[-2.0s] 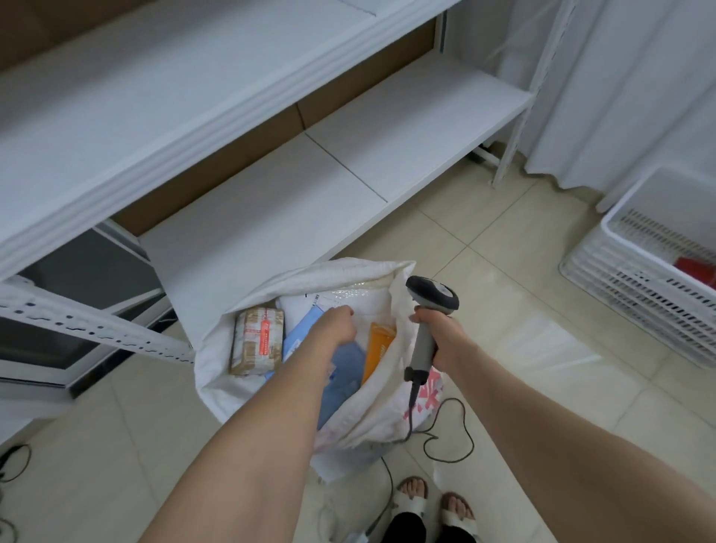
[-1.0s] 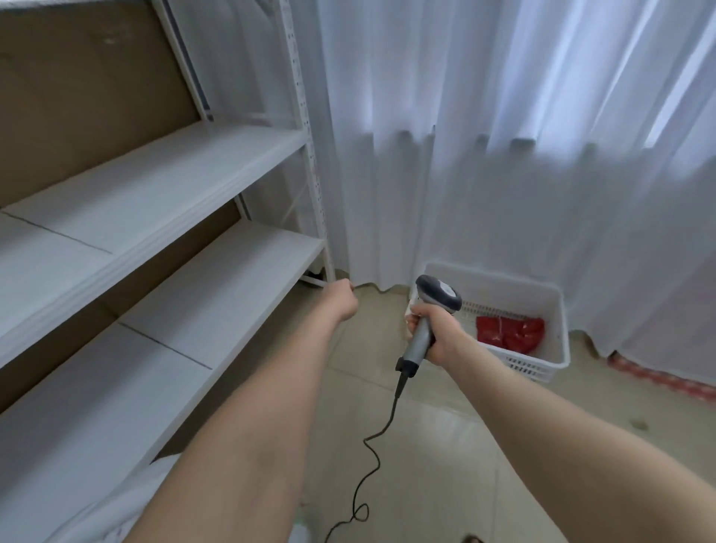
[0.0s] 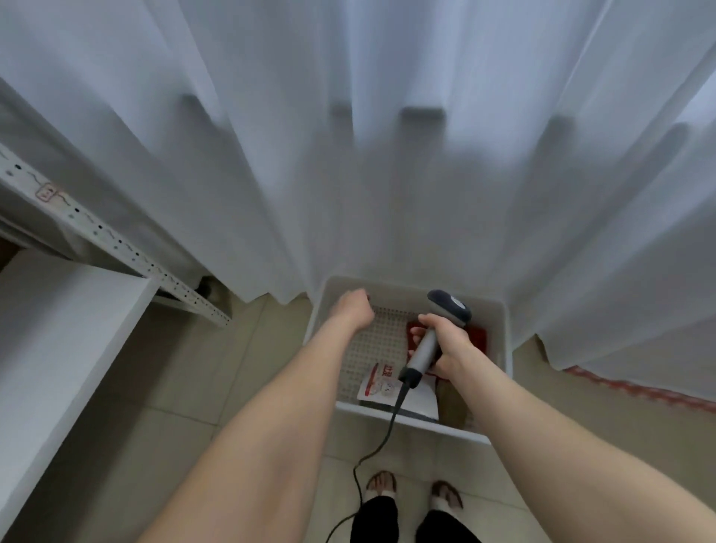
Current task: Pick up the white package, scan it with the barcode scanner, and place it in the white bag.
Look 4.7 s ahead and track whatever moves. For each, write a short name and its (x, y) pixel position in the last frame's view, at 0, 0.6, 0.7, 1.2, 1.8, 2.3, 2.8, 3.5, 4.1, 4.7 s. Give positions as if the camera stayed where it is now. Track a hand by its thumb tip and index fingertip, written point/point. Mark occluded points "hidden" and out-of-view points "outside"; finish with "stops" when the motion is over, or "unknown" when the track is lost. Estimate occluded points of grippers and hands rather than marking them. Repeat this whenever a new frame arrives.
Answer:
gray corded barcode scanner: (434, 333) (428, 357) (421, 363) (410, 366) (435, 304) (444, 232) (443, 195) (370, 190) (323, 249) (315, 257)
white package with red print: (395, 390) (395, 390) (395, 390) (398, 379) (387, 285) (368, 232) (323, 188) (242, 189) (185, 207) (174, 224)
left hand: (362, 307)/(365, 297) (383, 355)/(377, 350) (380, 366)/(368, 361) (384, 368)/(379, 369) (350, 294)/(365, 289) (297, 243)/(309, 233) (271, 191)/(253, 201) (202, 209)/(218, 219) (168, 226)/(187, 226) (157, 239)/(176, 240)
right hand: (414, 321)/(415, 324) (416, 348)/(418, 353) (411, 357)/(412, 362) (398, 359)/(396, 365) (417, 280)/(418, 297) (419, 246)/(425, 232) (413, 226)/(410, 200) (330, 207)/(330, 193) (273, 263)/(270, 265) (262, 269)/(258, 275)

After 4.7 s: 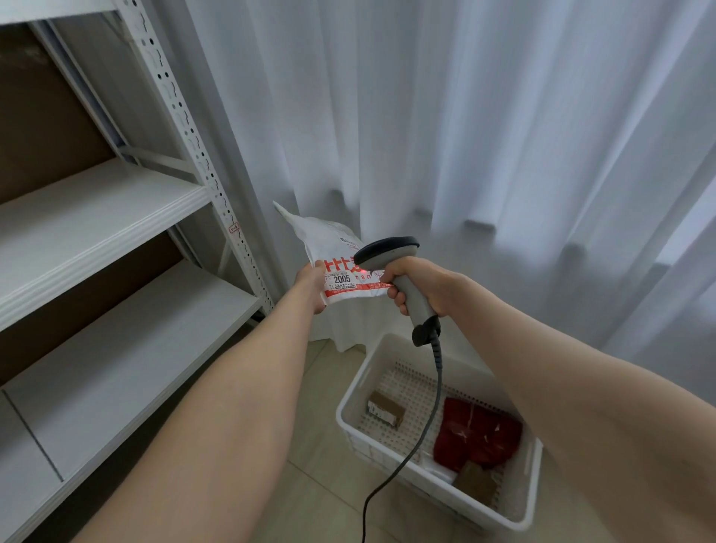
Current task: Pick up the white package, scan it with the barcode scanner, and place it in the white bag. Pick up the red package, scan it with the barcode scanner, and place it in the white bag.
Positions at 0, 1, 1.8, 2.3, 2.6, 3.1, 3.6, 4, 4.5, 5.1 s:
gray corded barcode scanner: (407, 282) (396, 278) (396, 271) (385, 269) (371, 279) (348, 343) (196, 518) outside outside outside
white package with red print: (338, 256) (329, 257) (328, 255) (316, 257) (301, 262) (242, 355) outside hidden hidden outside
left hand: (323, 263)/(331, 265) (318, 262)/(325, 266) (318, 260)/(326, 265) (310, 262)/(318, 267) (301, 267)/(310, 271) (233, 330)/(243, 329) outside/(8, 516) outside outside outside
right hand: (383, 281)/(378, 285) (373, 278)/(368, 281) (373, 272)/(366, 278) (363, 271)/(357, 275) (348, 280)/(344, 284) (324, 348)/(331, 339) (148, 542)/(167, 500) outside outside outside

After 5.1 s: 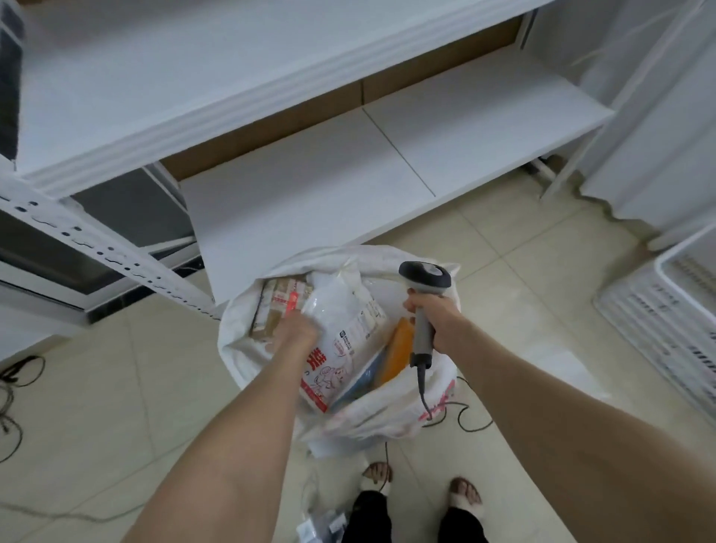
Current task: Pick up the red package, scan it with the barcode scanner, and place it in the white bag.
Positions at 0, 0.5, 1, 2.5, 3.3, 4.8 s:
gray corded barcode scanner: (424, 306) (474, 291) outside outside outside outside
white package with red print: (339, 336) (370, 329) (370, 329) hidden hidden hidden
left hand: (306, 325)/(295, 325) (365, 281)/(355, 263) outside outside outside outside
right hand: (404, 308)/(407, 300) (453, 287)/(452, 279) outside outside outside outside

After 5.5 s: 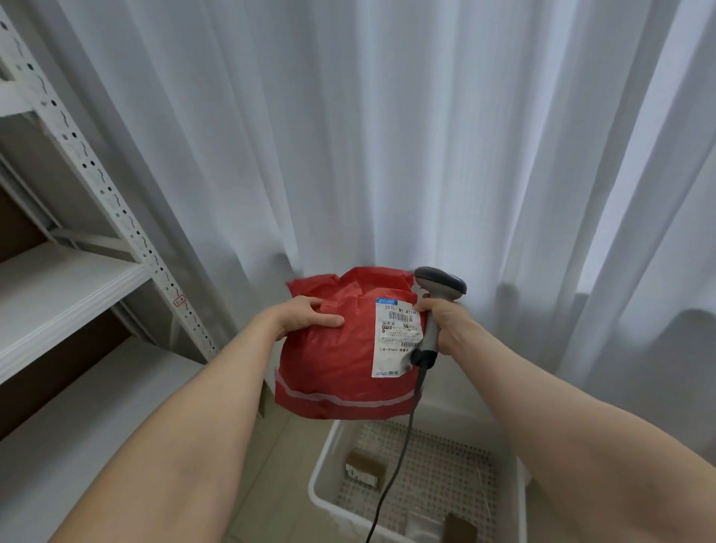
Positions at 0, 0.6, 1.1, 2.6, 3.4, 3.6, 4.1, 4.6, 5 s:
gray corded barcode scanner: (434, 312) (421, 307) (422, 300) (411, 319) (414, 315) (411, 314) (404, 314) (401, 314) (391, 315)
red package with label: (350, 344) (341, 351) (345, 344) (318, 340) (320, 345) (320, 345) (318, 348) (314, 350) (306, 351)
left hand: (348, 324)/(334, 308) (333, 300)/(325, 293) (335, 314)/(325, 313) (287, 316)/(269, 324) (291, 319)/(272, 328) (290, 320)/(271, 328) (288, 323)/(268, 332) (284, 325)/(264, 333) (277, 326)/(259, 333)
right hand: (411, 313)/(418, 300) (392, 307)/(396, 300) (398, 294)/(403, 289) (387, 312)/(389, 314) (391, 311)/(393, 310) (388, 309)/(389, 309) (379, 309)/(380, 309) (377, 311)/(379, 310) (367, 312)/(369, 311)

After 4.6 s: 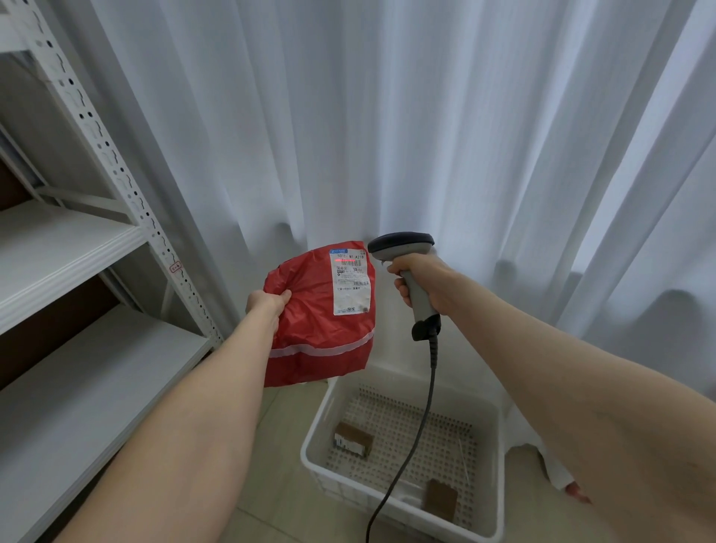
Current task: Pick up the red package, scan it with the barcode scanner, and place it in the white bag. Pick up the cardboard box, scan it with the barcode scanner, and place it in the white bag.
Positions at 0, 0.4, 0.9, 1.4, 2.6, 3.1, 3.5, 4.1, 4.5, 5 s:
gray corded barcode scanner: (413, 278) (404, 278) (380, 297) (321, 411) outside outside outside outside outside outside
red package with label: (321, 313) (311, 315) (282, 329) (177, 519) hidden hidden hidden hidden hidden hidden
left hand: (291, 289)/(270, 297) (284, 289)/(265, 297) (263, 300)/(248, 307) (165, 379)/(169, 381) unknown
right hand: (390, 274)/(392, 274) (381, 274)/(383, 274) (354, 292)/(359, 291) (279, 404)/(298, 391) outside outside outside outside outside outside

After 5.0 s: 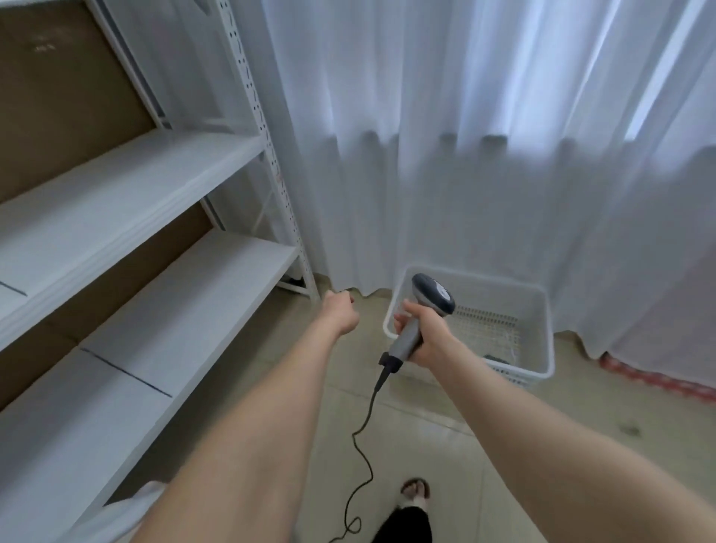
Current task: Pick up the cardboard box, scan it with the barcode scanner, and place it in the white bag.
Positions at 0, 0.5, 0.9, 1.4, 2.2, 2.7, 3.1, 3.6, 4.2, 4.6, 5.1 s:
gray corded barcode scanner: (420, 318) (482, 246) (475, 255) (452, 312) (461, 289) (462, 213) (477, 172) (472, 143) (449, 148) (437, 153) (431, 152)
small cardboard box with label: (418, 330) (418, 330) (418, 330) (419, 326) (433, 297) (425, 215) (429, 176) (411, 145) (391, 176) (382, 188) (375, 197)
left hand: (349, 311)/(350, 296) (428, 247)/(426, 243) (435, 260)/(434, 258) (421, 322)/(419, 311) (432, 281)/(427, 285) (417, 196)/(422, 204) (428, 166)/(421, 174) (400, 141)/(396, 151) (396, 180)/(387, 182) (387, 194)/(381, 194) (382, 201)/(375, 205)
right hand: (398, 304)/(399, 310) (467, 237)/(470, 241) (464, 249)/(465, 253) (444, 307)/(445, 310) (453, 284)/(452, 288) (449, 203)/(451, 213) (461, 167)/(459, 173) (454, 125)/(460, 137) (433, 141)/(435, 145) (421, 152)/(422, 155) (415, 155)/(416, 156)

